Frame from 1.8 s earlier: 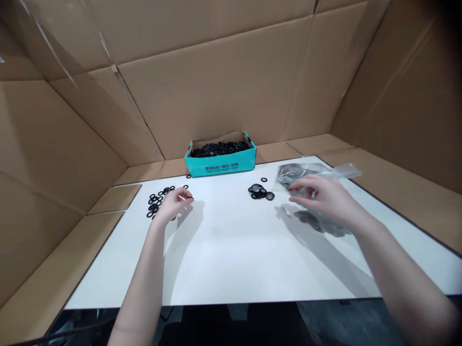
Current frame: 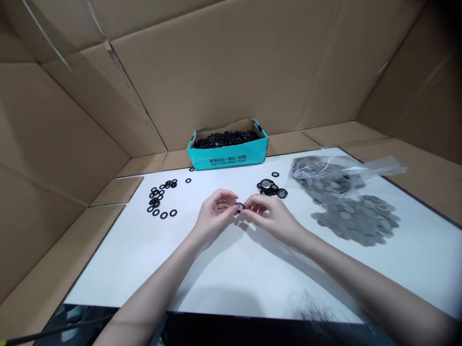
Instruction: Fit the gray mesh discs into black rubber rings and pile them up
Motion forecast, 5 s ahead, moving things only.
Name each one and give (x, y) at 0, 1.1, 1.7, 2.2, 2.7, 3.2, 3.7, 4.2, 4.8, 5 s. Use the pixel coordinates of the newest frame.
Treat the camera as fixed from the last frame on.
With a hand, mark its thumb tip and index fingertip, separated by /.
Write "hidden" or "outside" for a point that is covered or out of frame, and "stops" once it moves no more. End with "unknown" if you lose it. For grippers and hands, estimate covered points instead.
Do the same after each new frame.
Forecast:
left hand: (241, 206)/(236, 200) (238, 208)/(237, 207) (236, 212)/(241, 209) (239, 216)/(242, 214) (239, 213)/(240, 210) (240, 217)/(240, 214) stops

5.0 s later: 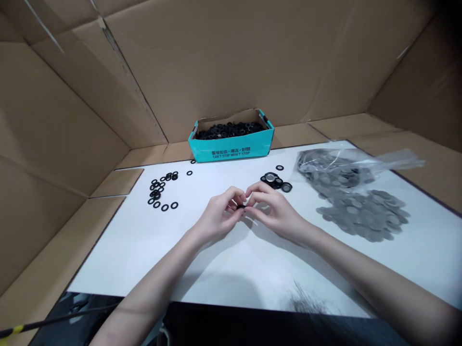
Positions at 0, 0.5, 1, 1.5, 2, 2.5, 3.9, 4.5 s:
black rubber ring: (241, 206) (242, 205) (241, 206) (241, 208) (242, 204) (242, 204) (246, 205) (271, 178)
gray mesh disc: (241, 205) (241, 204) (241, 206) (241, 207) (242, 203) (242, 203) (246, 205) (271, 178)
left hand: (245, 210)/(245, 205) (246, 209)/(242, 204) (243, 212)/(245, 207) (243, 213)/(246, 208) (242, 206)/(247, 201) (245, 209)/(248, 198) (250, 212)/(250, 193) (232, 195)/(234, 179)
right hand: (247, 207)/(251, 213) (249, 207)/(252, 213) (245, 210)/(246, 211) (248, 210)/(248, 214) (246, 206)/(246, 208) (246, 204)/(252, 209) (244, 204)/(251, 211) (273, 180)/(273, 181)

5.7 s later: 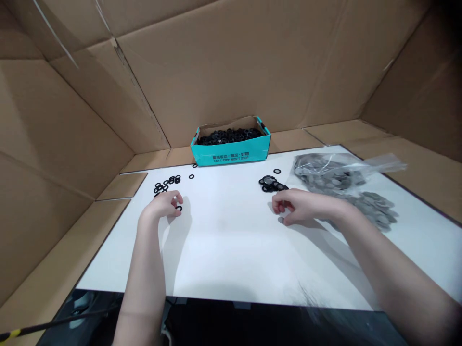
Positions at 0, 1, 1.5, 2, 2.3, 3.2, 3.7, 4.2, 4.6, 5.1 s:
black rubber ring: (178, 208) (183, 206) (186, 205) (185, 205) (186, 205) (225, 197) (239, 205) stops
gray mesh disc: (282, 220) (280, 221) (307, 218) (322, 218) (330, 210) (266, 201) (241, 203) stops
left hand: (177, 213)/(180, 204) (183, 211)/(184, 204) (187, 210)/(186, 204) (187, 209)/(186, 204) (187, 209)/(186, 204) (232, 201)/(227, 199) (241, 203)/(240, 200) (245, 205)/(242, 199) (245, 204)/(243, 196) (245, 207)/(241, 203)
right hand: (289, 222)/(280, 216) (283, 223)/(280, 220) (314, 217)/(309, 212) (322, 215)/(335, 208) (333, 212)/(339, 209) (271, 203)/(270, 201) (244, 204)/(241, 203) (243, 206)/(244, 205) (245, 205)/(246, 210) (246, 208)/(250, 215)

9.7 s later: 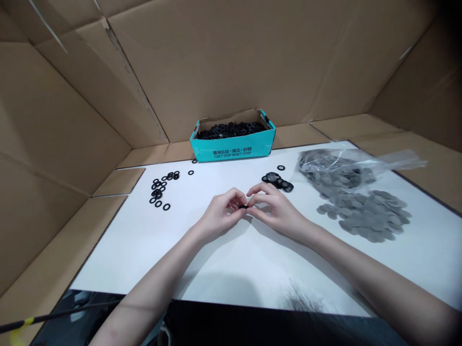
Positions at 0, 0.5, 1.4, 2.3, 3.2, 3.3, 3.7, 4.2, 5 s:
black rubber ring: (244, 207) (243, 209) (244, 209) (248, 205) (253, 196) (266, 179) (281, 178) (279, 179) (278, 180)
gray mesh disc: (244, 206) (243, 208) (244, 208) (248, 205) (253, 196) (266, 179) (281, 178) (279, 179) (278, 180)
left hand: (247, 210)/(246, 206) (246, 214)/(244, 210) (247, 211)/(246, 208) (253, 212)/(250, 197) (245, 207)/(252, 189) (239, 200)/(243, 182) (221, 187)/(224, 173) (204, 181)/(209, 174) (165, 191)/(166, 184)
right hand: (248, 207)/(248, 211) (248, 208)/(251, 215) (249, 208)/(249, 213) (246, 205)/(247, 210) (253, 195)/(253, 197) (267, 183)/(267, 184) (283, 177)/(282, 175) (282, 177)/(281, 181) (342, 195)/(344, 192)

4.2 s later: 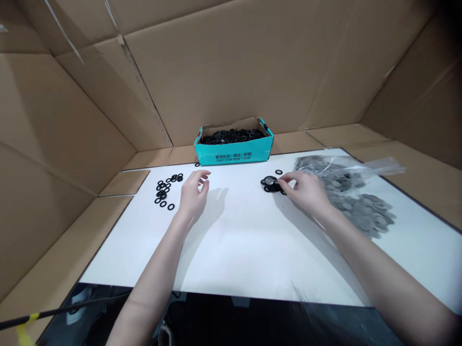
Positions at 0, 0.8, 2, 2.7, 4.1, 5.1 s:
black rubber ring: (164, 189) (167, 187) (169, 183) (235, 187) (245, 191) (245, 194)
gray mesh disc: hidden hidden (346, 190) (282, 187) (247, 193) (247, 195)
left hand: (207, 182)/(212, 177) (170, 192)/(170, 186) (174, 183)/(172, 187) (234, 187)/(236, 184) (248, 197)/(247, 194) (247, 198)/(247, 193)
right hand: (281, 180)/(279, 184) (337, 198)/(339, 195) (346, 192)/(347, 194) (284, 186)/(285, 189) (249, 199)/(248, 198) (250, 199)/(251, 203)

